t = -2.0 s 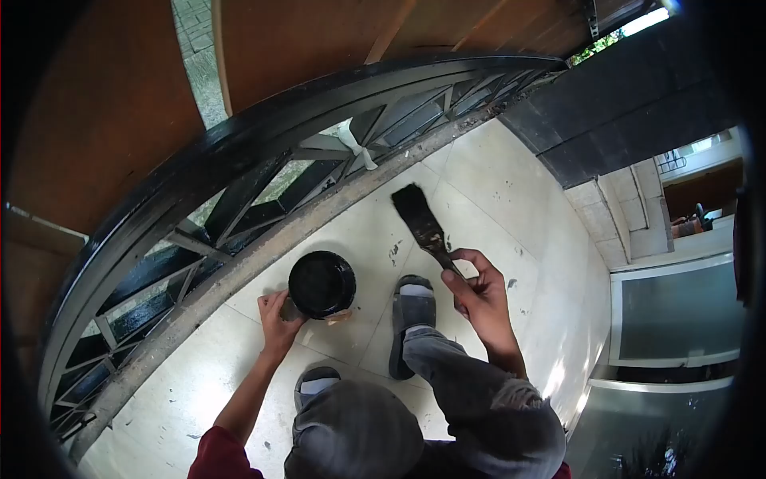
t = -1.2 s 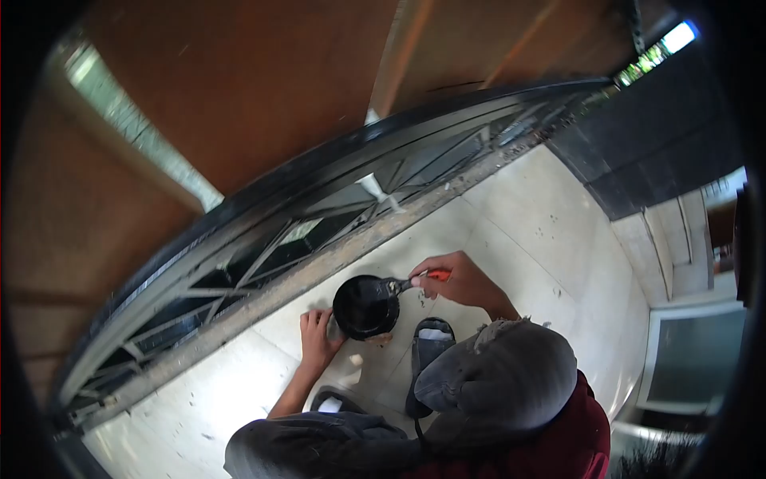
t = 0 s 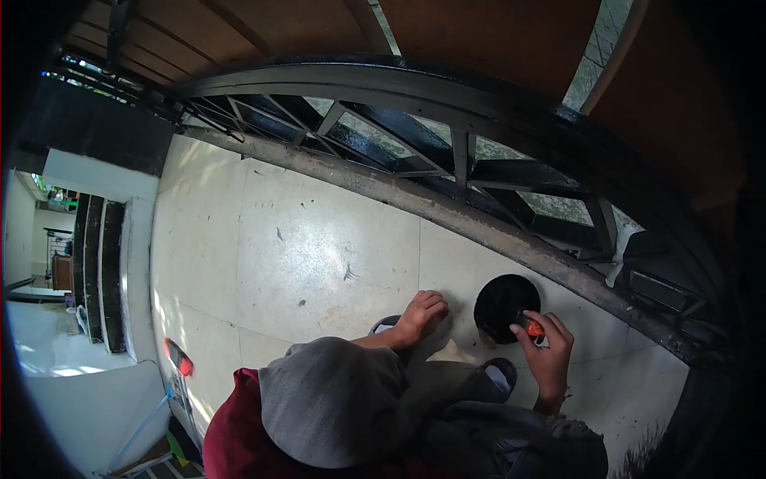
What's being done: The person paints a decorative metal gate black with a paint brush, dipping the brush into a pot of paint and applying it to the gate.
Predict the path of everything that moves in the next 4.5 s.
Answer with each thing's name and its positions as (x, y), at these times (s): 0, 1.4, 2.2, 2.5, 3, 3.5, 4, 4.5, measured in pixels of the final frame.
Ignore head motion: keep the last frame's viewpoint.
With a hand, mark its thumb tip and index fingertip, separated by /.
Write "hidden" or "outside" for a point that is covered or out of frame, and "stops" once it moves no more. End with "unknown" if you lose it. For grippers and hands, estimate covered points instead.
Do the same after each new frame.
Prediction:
paint brush with orange-tipped handle: (522, 322) (535, 323) (532, 322) (535, 331) (535, 330) (586, 326) (631, 271) (628, 256)
left hand: (442, 315)/(448, 310) (437, 312)/(441, 309) (438, 311)/(440, 308) (439, 313)/(439, 310) (437, 311)/(438, 309) (425, 326)/(426, 318) stops
right hand: (516, 327)/(528, 314) (528, 331)/(538, 322) (527, 330)/(539, 324) (531, 336)/(540, 331) (535, 334)/(545, 329) (626, 335)/(614, 327) (656, 297)/(644, 288) (652, 277)/(638, 274)

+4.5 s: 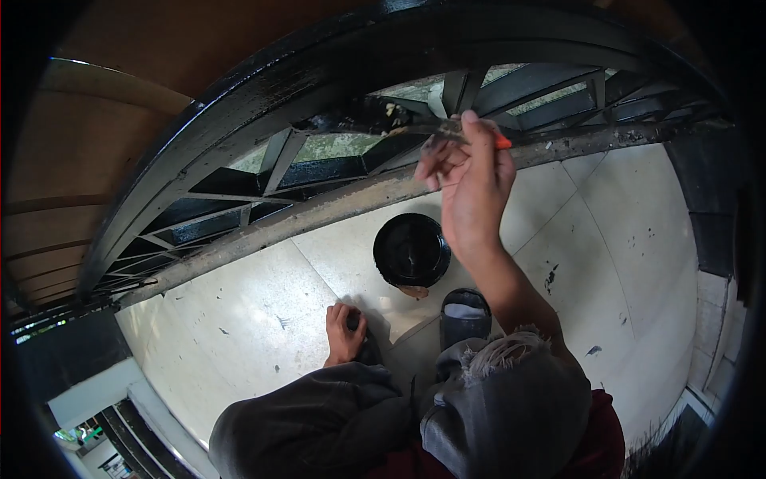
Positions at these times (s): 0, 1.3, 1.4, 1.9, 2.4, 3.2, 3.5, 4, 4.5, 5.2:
paint brush with orange-tipped handle: (419, 126) (458, 115) (447, 123) (480, 124) (429, 147) (562, 166) (510, 150) (460, 155) (467, 142) (464, 124)
strip of white tape: (444, 116) (444, 116) (444, 116) (444, 116) (449, 117) (456, 117) (482, 216) (464, 209) stops
left hand: (362, 317)/(357, 313) (362, 317)/(357, 312) (362, 316)/(357, 312) (362, 316)/(358, 313) (362, 317)/(356, 313) (480, 186)/(468, 148) (478, 262)/(476, 244) (464, 274)/(467, 261) (374, 343)/(376, 329) (371, 344)/(372, 334)
right hand: (476, 114)/(455, 129) (511, 112)/(495, 123) (499, 116)/(483, 125) (523, 136)/(531, 133) (436, 172)/(440, 145) (624, 195)/(628, 168) (525, 174)/(539, 149) (471, 176)/(491, 149) (505, 147)/(509, 145) (518, 112)/(508, 117)

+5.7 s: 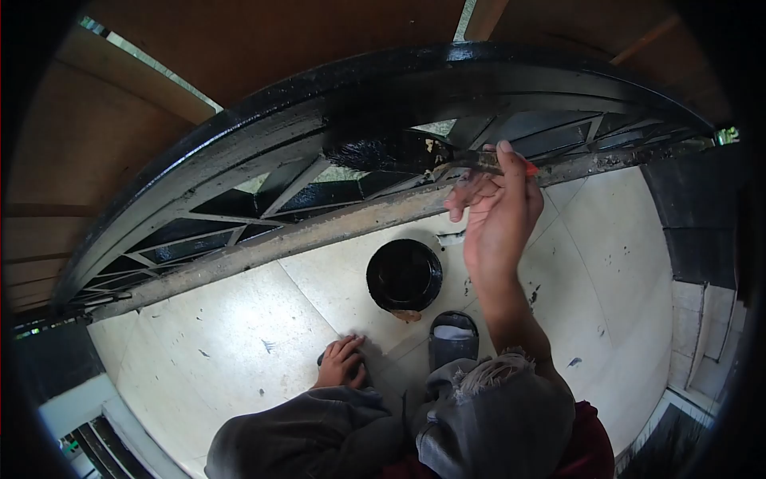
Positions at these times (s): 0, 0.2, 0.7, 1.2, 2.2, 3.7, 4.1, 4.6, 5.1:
paint brush with orange-tipped handle: (445, 156) (484, 170) (435, 182) (446, 162) (446, 155) (487, 163) (485, 156) (487, 172) (473, 185)
right hand: (511, 142)/(488, 156) (532, 167)/(519, 172) (445, 182)/(453, 172) (445, 163)/(454, 160) (458, 156)/(465, 145) (489, 165)/(508, 160) (500, 166)/(516, 157) (499, 171)/(515, 174) (479, 188)/(501, 208)

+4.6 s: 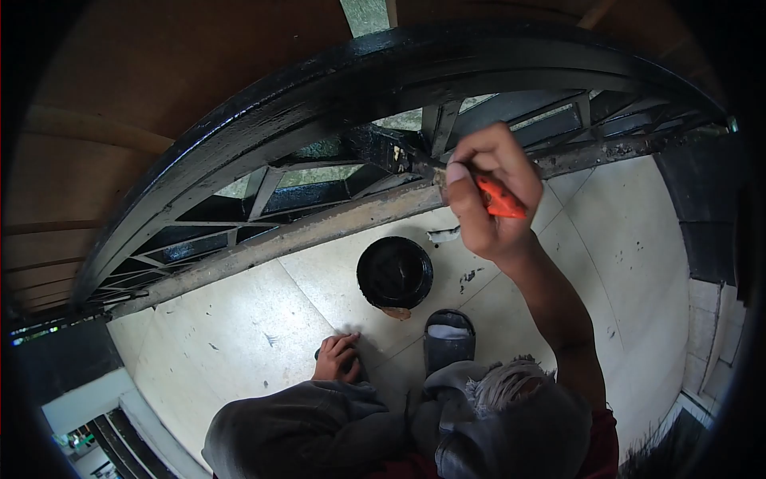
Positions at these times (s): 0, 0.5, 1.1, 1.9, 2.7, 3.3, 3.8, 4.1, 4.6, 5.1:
paint brush with orange-tipped handle: (426, 168) (417, 182) (392, 174) (450, 241) (426, 199) (395, 219) (394, 205) (408, 193) (413, 189) (414, 219)
right hand: (442, 165)/(460, 167) (423, 185)/(450, 205) (422, 163)/(440, 190) (456, 256)/(467, 265) (426, 201)/(434, 217) (405, 212)/(415, 224) (409, 192)/(420, 205) (401, 197)/(412, 209) (408, 192)/(421, 203) (410, 219)/(426, 229)

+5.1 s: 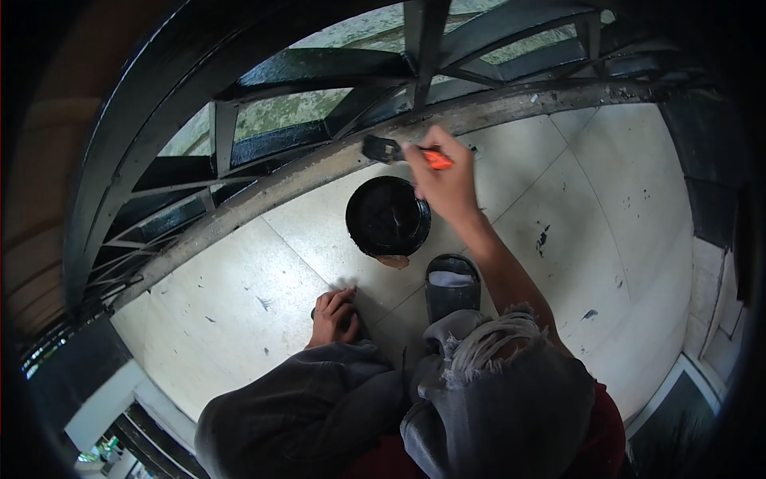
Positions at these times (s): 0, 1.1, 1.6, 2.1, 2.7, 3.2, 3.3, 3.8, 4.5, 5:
paint brush with orange-tipped handle: (405, 153) (392, 219) (401, 223) (389, 232) (395, 233) (422, 211) (432, 199) (437, 210) (422, 133) (398, 128)
right hand: (400, 153)/(419, 163) (392, 216)/(409, 217) (393, 212)/(415, 219) (381, 222)/(398, 232) (389, 221)/(410, 232) (432, 178)/(442, 197) (452, 165)/(452, 186) (460, 181)/(454, 196) (435, 122)/(435, 139) (402, 124)/(411, 140)

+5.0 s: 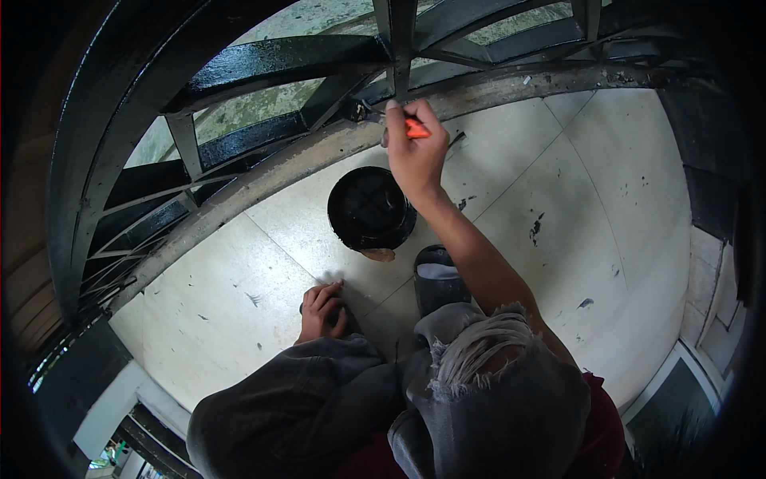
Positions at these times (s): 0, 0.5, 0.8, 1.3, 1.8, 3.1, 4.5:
paint brush with orange-tipped handle: (377, 116) (385, 122) (384, 127) (382, 130) (380, 141) (346, 139) (355, 134)
right hand: (381, 112)/(391, 129) (393, 113)/(398, 133) (389, 117)/(396, 136) (395, 121)/(402, 140) (389, 139)/(399, 150) (344, 149)/(358, 156) (352, 149)/(361, 153)

